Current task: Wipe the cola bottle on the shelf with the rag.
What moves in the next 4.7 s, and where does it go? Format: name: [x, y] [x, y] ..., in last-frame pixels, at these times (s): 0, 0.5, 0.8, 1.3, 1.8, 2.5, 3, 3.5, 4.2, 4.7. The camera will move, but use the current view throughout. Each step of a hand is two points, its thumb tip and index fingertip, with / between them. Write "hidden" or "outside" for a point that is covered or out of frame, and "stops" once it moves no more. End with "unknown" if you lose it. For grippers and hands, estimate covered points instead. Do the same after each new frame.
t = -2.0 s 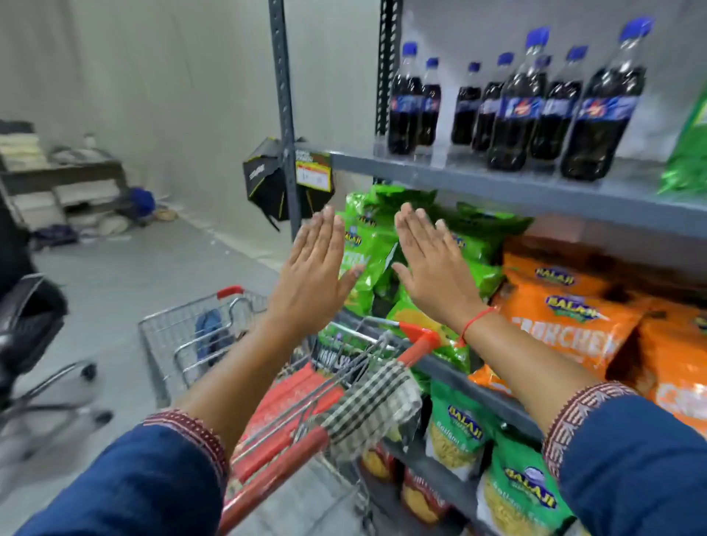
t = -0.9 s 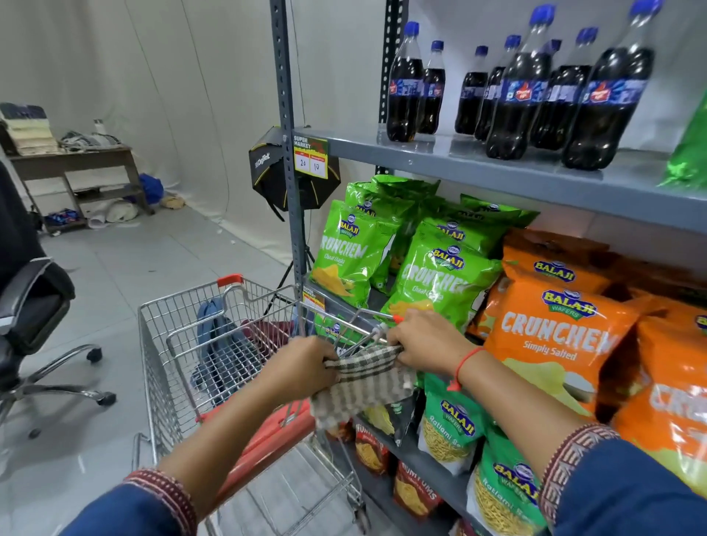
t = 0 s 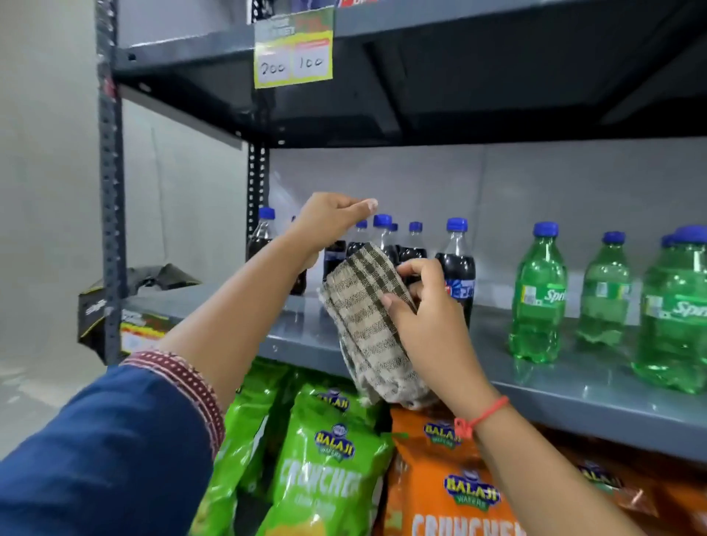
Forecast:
checkered rag: [367, 324] [351, 305] [345, 305] [349, 279] [354, 281] [344, 300] [346, 301] [407, 297] [429, 311] [427, 303]
left hand: [377, 202]/[371, 215] [392, 214]/[392, 229] [391, 213]/[393, 231] [392, 216]/[396, 231] [391, 214]/[395, 234] [392, 214]/[397, 233] [392, 213]/[396, 232] [430, 169]/[433, 172] [471, 218]/[478, 224] [475, 218]/[476, 224]
right hand: [380, 290]/[390, 275] [389, 287]/[385, 275] [373, 293]/[365, 283] [357, 315]/[361, 271] [359, 313]/[354, 272] [360, 310]/[337, 292] [365, 327]/[343, 313] [443, 317]/[408, 312] [454, 338]/[427, 303] [446, 343]/[427, 290]

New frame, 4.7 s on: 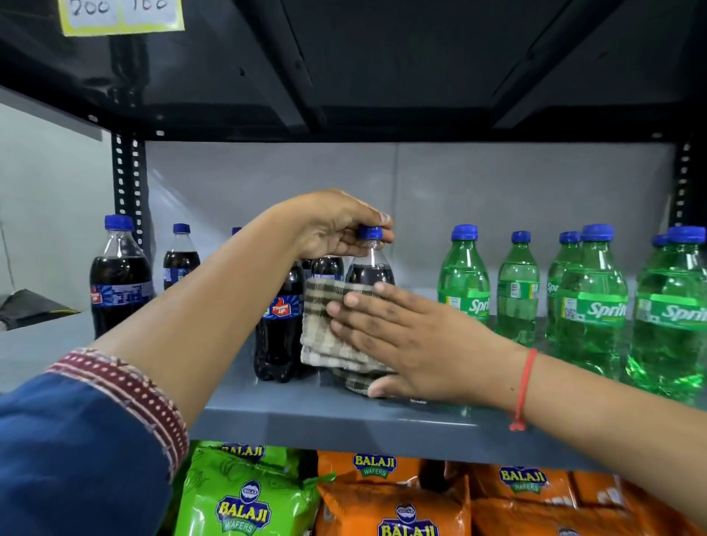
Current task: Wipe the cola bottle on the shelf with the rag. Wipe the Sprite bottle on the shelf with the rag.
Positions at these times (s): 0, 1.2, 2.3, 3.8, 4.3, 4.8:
checkered rag: [337, 334] [339, 343] [469, 342] [446, 326] [447, 351] [485, 342]
left hand: [390, 221]/[391, 228] [389, 222]/[395, 226] [508, 189]/[469, 198] [482, 228]/[487, 234] [484, 227]/[484, 232] [491, 194]/[509, 172]
right hand: [366, 375]/[341, 310] [364, 360]/[328, 348] [504, 353]/[484, 355] [486, 343]/[444, 308] [480, 358]/[446, 343] [517, 324]/[494, 303]

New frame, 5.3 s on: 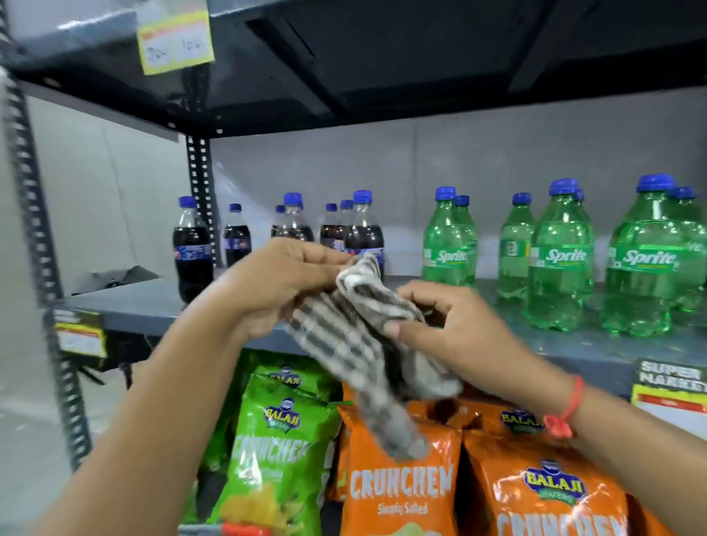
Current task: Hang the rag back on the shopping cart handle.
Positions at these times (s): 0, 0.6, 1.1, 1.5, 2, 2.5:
checkered rag: [367, 345] outside outside outside outside outside
left hand: [354, 280]/[365, 275] [127, 499]/[119, 493] outside outside outside outside
right hand: [379, 330]/[379, 325] [242, 459]/[224, 457] outside outside outside outside

